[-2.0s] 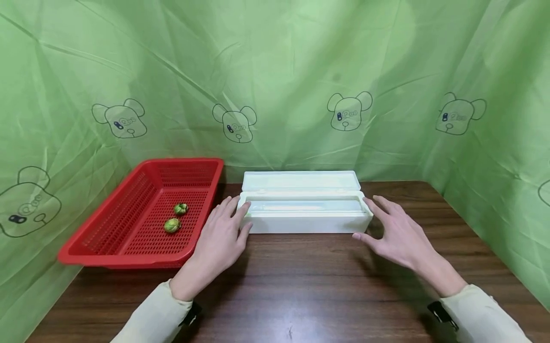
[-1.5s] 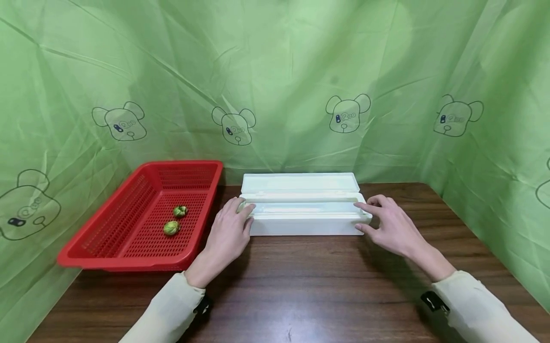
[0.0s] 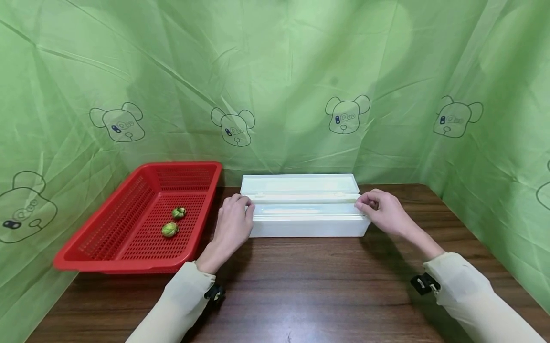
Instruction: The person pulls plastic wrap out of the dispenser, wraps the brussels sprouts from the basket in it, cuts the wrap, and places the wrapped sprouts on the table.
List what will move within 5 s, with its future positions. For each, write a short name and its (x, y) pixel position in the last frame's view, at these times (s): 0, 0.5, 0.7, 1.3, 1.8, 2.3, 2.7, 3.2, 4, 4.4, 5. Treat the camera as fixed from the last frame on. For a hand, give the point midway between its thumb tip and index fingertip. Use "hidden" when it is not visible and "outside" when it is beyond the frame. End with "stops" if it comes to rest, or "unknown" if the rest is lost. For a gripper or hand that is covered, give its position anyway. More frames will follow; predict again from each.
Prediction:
clear plastic wrap: (304, 209) (304, 207) (304, 206) (304, 203) (304, 200) (305, 199) (305, 196) (305, 194) (306, 191) (306, 189) (306, 186)
left hand: (251, 209) (251, 206) (251, 204) (250, 197) (250, 192) (250, 188) (249, 186) (249, 180) (248, 173) (247, 169) (246, 163)
right hand: (357, 206) (355, 205) (356, 203) (356, 198) (357, 192) (359, 189) (359, 186) (361, 182) (365, 174) (367, 169) (371, 163)

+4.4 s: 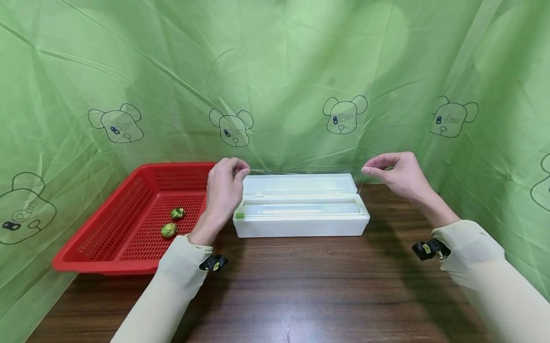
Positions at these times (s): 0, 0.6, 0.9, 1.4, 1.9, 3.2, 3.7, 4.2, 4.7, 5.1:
clear plastic wrap: (304, 189) (305, 186) (304, 185) (304, 182) (305, 180) (306, 179) (307, 183) (308, 192) (309, 204) (310, 218)
left hand: (245, 169) (244, 163) (244, 160) (243, 157) (241, 152) (239, 148) (235, 162) (234, 177) (233, 198) (232, 223)
right hand: (365, 168) (368, 163) (369, 160) (372, 155) (374, 151) (385, 148) (392, 162) (402, 176) (406, 197) (410, 223)

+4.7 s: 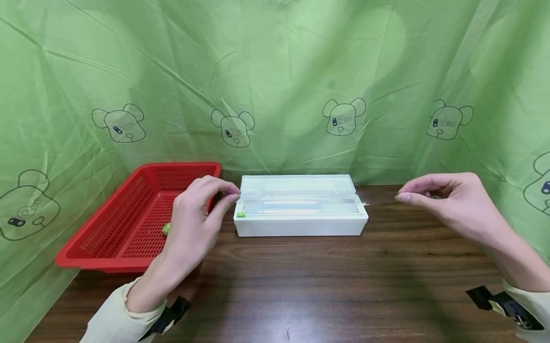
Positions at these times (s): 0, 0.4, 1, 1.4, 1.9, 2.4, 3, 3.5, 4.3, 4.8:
clear plastic wrap: (309, 202) (311, 216) (311, 232) (310, 241) (310, 249) (307, 256) (306, 260) stops
left hand: (235, 196) (235, 220) (237, 253) (238, 272) (239, 291) (241, 305) (244, 312) (242, 315) (241, 277) (243, 278)
right hand: (403, 196) (407, 221) (407, 250) (407, 265) (402, 284) (393, 297) (383, 305) (376, 307) (367, 285) (364, 285)

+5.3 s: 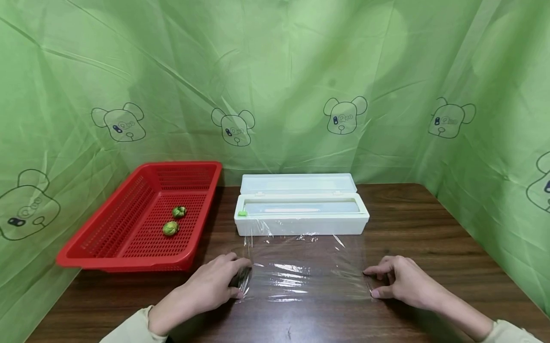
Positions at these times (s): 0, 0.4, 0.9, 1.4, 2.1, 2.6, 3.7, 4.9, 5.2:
clear plastic wrap: (305, 260) (305, 261) (305, 261) (305, 261) (307, 257) (309, 236) (311, 193) (308, 257) (307, 262)
left hand: (245, 284) (245, 290) (241, 302) (237, 310) (234, 305) (229, 266) (223, 181) (231, 305) (233, 319)
right hand: (367, 288) (369, 291) (370, 294) (372, 299) (389, 295) (403, 259) (414, 185) (400, 297) (393, 309)

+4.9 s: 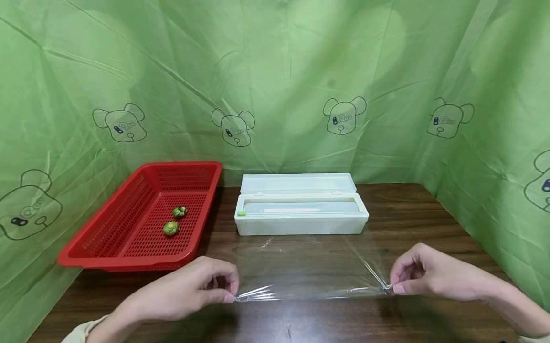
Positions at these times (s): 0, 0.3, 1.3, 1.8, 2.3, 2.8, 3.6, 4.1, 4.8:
clear plastic wrap: (308, 255) (307, 261) (305, 264) stops
left hand: (231, 303) (234, 317) (252, 294) (250, 296) (248, 288) (244, 290) (231, 266) (179, 211) (175, 192)
right hand: (399, 295) (392, 307) (368, 294) (368, 297) (368, 283) (365, 279) (368, 272) stops

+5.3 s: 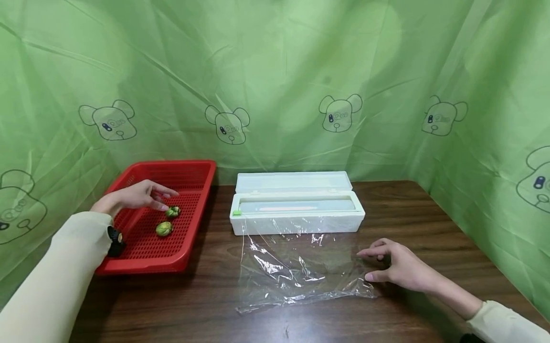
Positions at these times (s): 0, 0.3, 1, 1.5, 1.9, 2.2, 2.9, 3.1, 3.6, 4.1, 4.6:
brussels sprout: (173, 212) (173, 212) (174, 211) (174, 210) (175, 207) (177, 203) (177, 197) (177, 196) (195, 197) (222, 213) (257, 235)
left hand: (168, 202) (170, 207) (172, 210) (170, 211) (170, 207) (171, 204) (172, 198) (173, 196) (190, 200) (219, 215) (256, 238)

